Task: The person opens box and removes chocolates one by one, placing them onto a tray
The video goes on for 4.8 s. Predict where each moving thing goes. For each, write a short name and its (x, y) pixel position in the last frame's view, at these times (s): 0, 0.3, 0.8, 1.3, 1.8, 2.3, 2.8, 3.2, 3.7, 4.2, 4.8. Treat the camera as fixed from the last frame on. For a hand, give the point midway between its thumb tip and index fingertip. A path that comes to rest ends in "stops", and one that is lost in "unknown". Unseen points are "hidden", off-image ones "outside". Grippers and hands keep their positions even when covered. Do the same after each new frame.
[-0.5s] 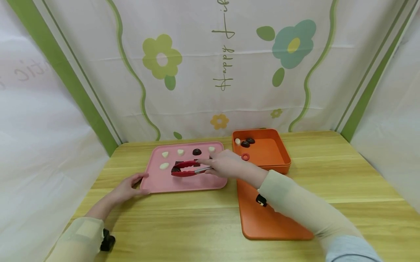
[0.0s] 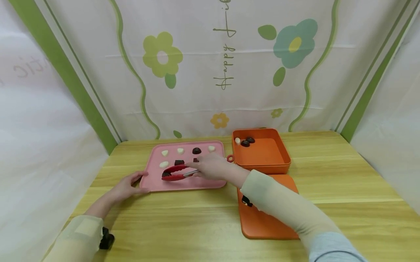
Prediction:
red-tipped metal tongs: (187, 171) (182, 172) (181, 174) (190, 172) (207, 165) (233, 155) (257, 151) (270, 148) (277, 142) (273, 143) (265, 145)
right hand: (189, 173) (184, 174) (183, 176) (192, 173) (212, 168) (239, 159) (263, 155) (277, 152) (286, 146) (279, 146) (270, 147)

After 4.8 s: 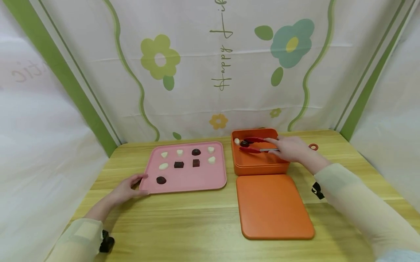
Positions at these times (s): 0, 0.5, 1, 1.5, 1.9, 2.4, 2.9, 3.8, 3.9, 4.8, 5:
red-tipped metal tongs: (264, 146) (263, 146) (264, 146) (264, 146) (263, 146) (265, 145) (269, 141) (247, 146) (243, 147) (211, 166) (207, 166)
dark domed chocolate: (245, 144) (245, 144) (245, 144) (245, 144) (242, 144) (243, 142) (245, 136) (220, 143) (217, 145) (187, 168) (183, 169)
right hand: (269, 147) (268, 147) (268, 148) (268, 148) (268, 149) (270, 147) (275, 143) (254, 150) (250, 151) (216, 168) (212, 169)

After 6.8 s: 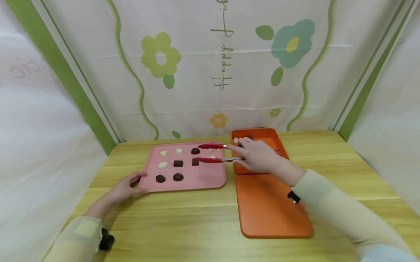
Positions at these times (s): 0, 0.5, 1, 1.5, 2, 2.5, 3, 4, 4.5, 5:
red-tipped metal tongs: (224, 154) (249, 144) (268, 138) (275, 136) (270, 139) (268, 142) (268, 144) (270, 139) (265, 143) (255, 148)
dark egg-shaped chocolate: (249, 138) (249, 138) (249, 138) (249, 138) (249, 138) (249, 138) (247, 141) (244, 135) (237, 138) (226, 145)
right hand: (230, 156) (256, 147) (275, 141) (281, 139) (276, 142) (274, 144) (273, 146) (277, 144) (271, 146) (261, 151)

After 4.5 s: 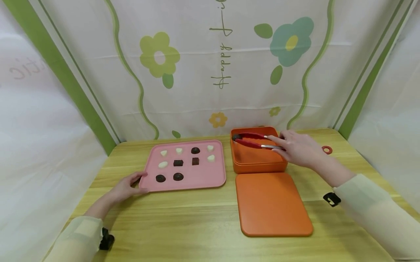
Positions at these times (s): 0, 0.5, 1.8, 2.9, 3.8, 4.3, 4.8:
red-tipped metal tongs: (264, 142) (254, 147) (224, 167) (221, 171) (242, 159) (251, 152) (261, 145)
dark egg-shaped chocolate: (236, 137) (225, 144) (197, 169) (196, 174) stops
right hand: (271, 145) (260, 150) (228, 169) (225, 173) (248, 162) (258, 156) (268, 149)

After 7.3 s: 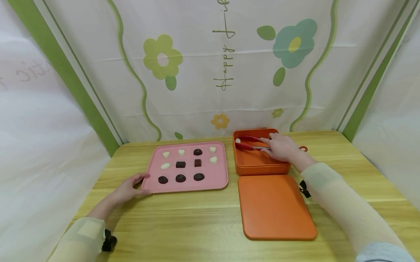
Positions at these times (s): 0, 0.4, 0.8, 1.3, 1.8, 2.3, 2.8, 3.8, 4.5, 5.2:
red-tipped metal tongs: (257, 144) (257, 144) (262, 142) (269, 142) (270, 145) (260, 157) (247, 170) (238, 174) (241, 169) (274, 162)
white oval chocolate: (238, 140) (238, 140) (241, 137) (245, 135) (242, 138) (232, 152) (219, 168) (213, 174) stops
right hand: (262, 146) (262, 146) (267, 145) (275, 145) (275, 149) (267, 162) (255, 174) (243, 178) (249, 174) (282, 167)

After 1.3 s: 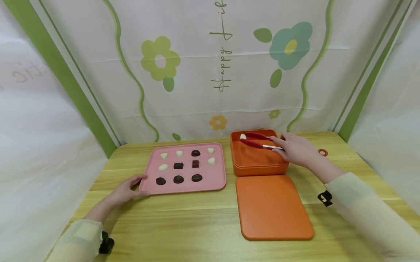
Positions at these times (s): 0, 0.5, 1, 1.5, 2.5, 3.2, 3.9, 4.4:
red-tipped metal tongs: (266, 143) (267, 145) (258, 157) (245, 171) (236, 175) (239, 169) (271, 163) (292, 153)
white oval chocolate: (243, 136) (240, 139) (229, 152) (217, 169) (211, 175) stops
right hand: (272, 146) (272, 150) (264, 162) (253, 175) (240, 178) (246, 174) (279, 168) (301, 159)

